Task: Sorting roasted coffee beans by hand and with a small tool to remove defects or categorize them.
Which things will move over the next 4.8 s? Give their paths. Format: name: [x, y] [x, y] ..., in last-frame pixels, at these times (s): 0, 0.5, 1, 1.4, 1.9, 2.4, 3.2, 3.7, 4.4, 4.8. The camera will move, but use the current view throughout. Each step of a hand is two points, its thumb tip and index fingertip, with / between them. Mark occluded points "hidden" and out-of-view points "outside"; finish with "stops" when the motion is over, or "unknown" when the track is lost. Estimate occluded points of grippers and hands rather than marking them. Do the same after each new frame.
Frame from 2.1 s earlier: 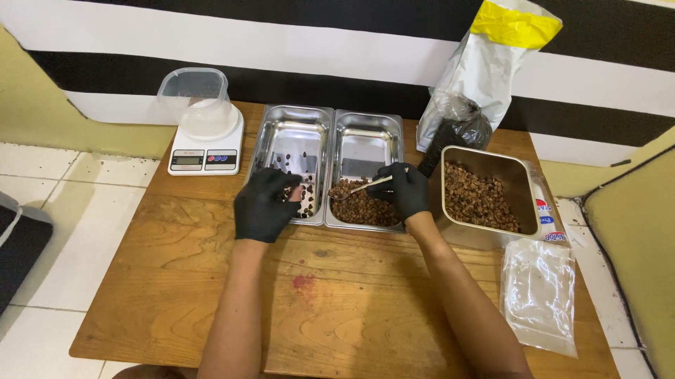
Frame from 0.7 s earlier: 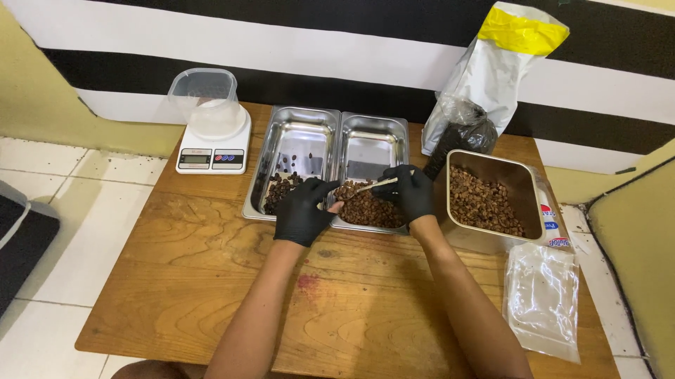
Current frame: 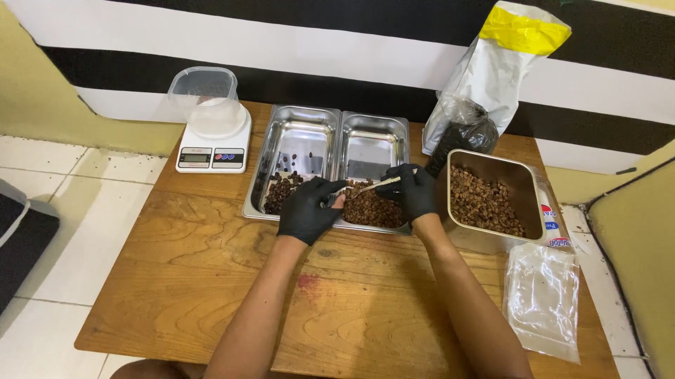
small metal spoon: [377, 185] [371, 192] [375, 188] [374, 189] [373, 189] [374, 189] [373, 189] [390, 174] [522, 172] [500, 194]
left hand: [346, 200]/[345, 185] [350, 199]/[347, 189] [309, 179]/[304, 171] [343, 203]/[343, 195] [345, 205]/[343, 204] [341, 204]/[339, 191] [331, 198]/[333, 191] [259, 163]/[263, 160] [379, 245]/[378, 242] [375, 241]/[373, 243]
right hand: [401, 165]/[391, 172] [393, 169]/[383, 178] [397, 167]/[388, 174] [400, 168]/[390, 176] [395, 169]/[386, 176] [395, 170]/[387, 176] [397, 170]/[387, 177] [421, 158]/[407, 164] [570, 163]/[553, 162] [503, 181]/[503, 184]

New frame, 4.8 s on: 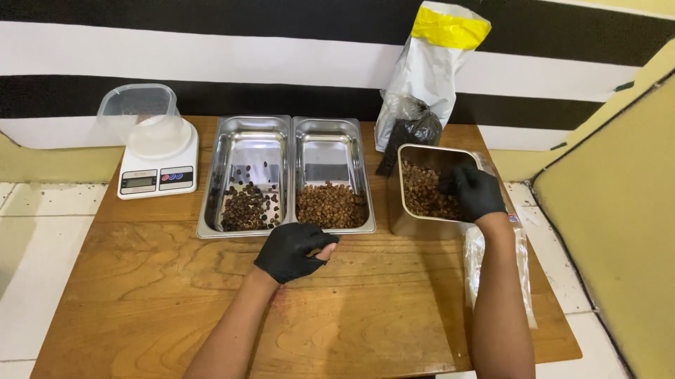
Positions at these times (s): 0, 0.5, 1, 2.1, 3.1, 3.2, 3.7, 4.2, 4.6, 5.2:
small metal spoon: [447, 181] [447, 186] [455, 180] [462, 177] [370, 165] [358, 166] [351, 172] stops
left hand: [334, 243]/[333, 246] [312, 227]/[308, 231] [331, 249]/[333, 256] [335, 254]/[337, 259] [280, 204]/[280, 200] [270, 200]/[269, 193] [317, 202]/[305, 180] [324, 203]/[317, 185] [321, 198]/[312, 183] [322, 198]/[319, 187]
right hand: [447, 169]/[449, 172] [447, 164]/[446, 172] [479, 168]/[472, 168] [476, 179]/[480, 165] [394, 140]/[389, 146] [378, 137]/[376, 146] [366, 147]/[360, 155] [371, 150]/[365, 156] [369, 150]/[360, 156] [364, 148]/[357, 154]

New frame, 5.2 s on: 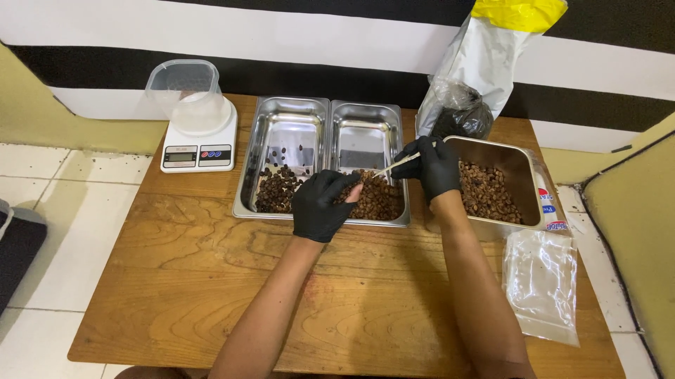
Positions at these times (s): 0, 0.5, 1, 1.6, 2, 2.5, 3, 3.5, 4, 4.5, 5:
left hand: [361, 187]/[359, 176] [334, 177]/[332, 170] [365, 188]/[362, 178] [371, 182]/[366, 181] [365, 189]/[363, 171] [360, 193]/[364, 178] [340, 176]/[338, 171] [352, 189]/[348, 173] [358, 190]/[351, 181] [348, 188]/[345, 182] [308, 184]/[303, 171]

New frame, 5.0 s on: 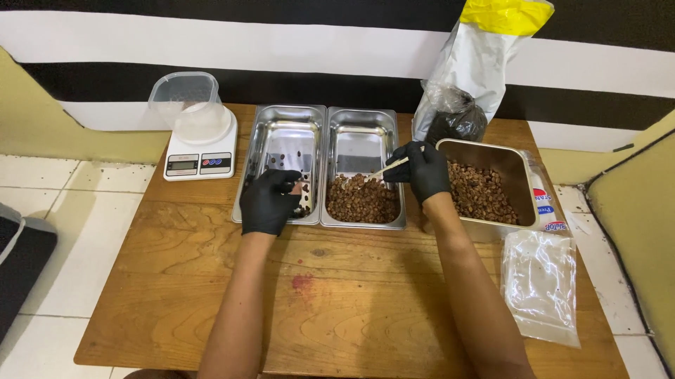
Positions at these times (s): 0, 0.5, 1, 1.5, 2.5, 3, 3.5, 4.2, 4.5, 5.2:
small metal spoon: [386, 168] [380, 166] [495, 170] [477, 175] [484, 169] [493, 162] [466, 162] [401, 170] stops
left hand: [304, 188]/[299, 176] [327, 195]/[333, 178] [398, 303]/[416, 293] [396, 299]/[412, 294] [403, 290]/[408, 292] [404, 290]/[400, 295] [400, 263]/[402, 255] [364, 200]/[354, 180] [363, 200]/[360, 184] [369, 203]/[368, 191]
right hand: [405, 146]/[394, 155] [396, 158]/[388, 160] [505, 152]/[502, 169] [482, 148]/[471, 171] [512, 144]/[495, 155] [531, 135]/[512, 147] [498, 130]/[476, 143] [422, 143]/[407, 156] [418, 141]/[406, 155] [406, 144]/[400, 155]

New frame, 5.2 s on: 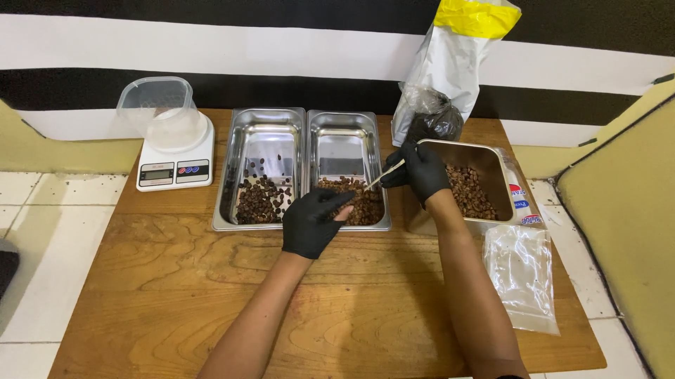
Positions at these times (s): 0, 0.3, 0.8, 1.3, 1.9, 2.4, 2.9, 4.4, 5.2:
small metal spoon: [383, 175] [382, 176] [382, 175] [383, 171] [381, 173] [381, 175] [381, 171] [373, 175] [487, 164]
left hand: [353, 206]/[352, 194] [348, 203]/[348, 194] [351, 204]/[350, 195] [334, 198]/[334, 191] [344, 204]/[348, 194] [349, 206]/[350, 196] [344, 204]/[344, 200] [342, 207]/[341, 193] [344, 225]/[334, 218]
right hand: [387, 146]/[382, 157] [389, 148]/[382, 159] [386, 145]/[383, 157] [391, 143]/[385, 153] [390, 145]/[379, 158] [390, 145]/[378, 157] [397, 142]/[386, 155] [393, 145]/[383, 158] [506, 143]/[503, 147]

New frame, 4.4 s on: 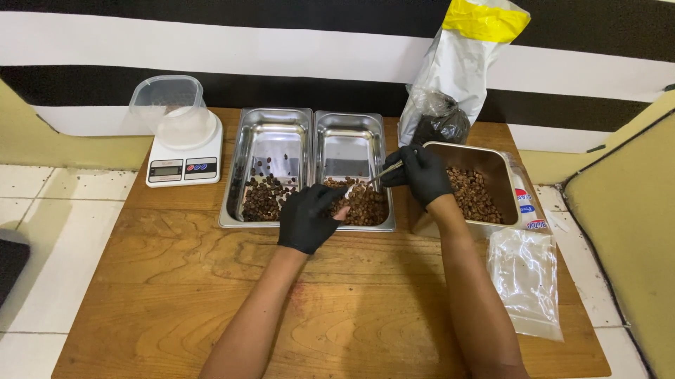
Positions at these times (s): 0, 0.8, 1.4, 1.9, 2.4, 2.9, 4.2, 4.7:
small metal spoon: [379, 176] [493, 168] [471, 178] [467, 182] [469, 177] [476, 170] [440, 165] [388, 178]
left hand: [348, 207]/[347, 193] [349, 225]/[340, 218] [347, 234]/[326, 226] [346, 238]/[323, 232] [348, 222]/[338, 212] [341, 210]/[336, 211] [337, 209]/[337, 204] [343, 207]/[341, 191]
right hand: [400, 147]/[389, 159] [513, 147]/[510, 151] [471, 154]/[476, 162] [469, 154]/[472, 162] [474, 146]/[474, 157] [497, 138]/[485, 150] [467, 128]/[455, 142] [413, 141]/[399, 159]

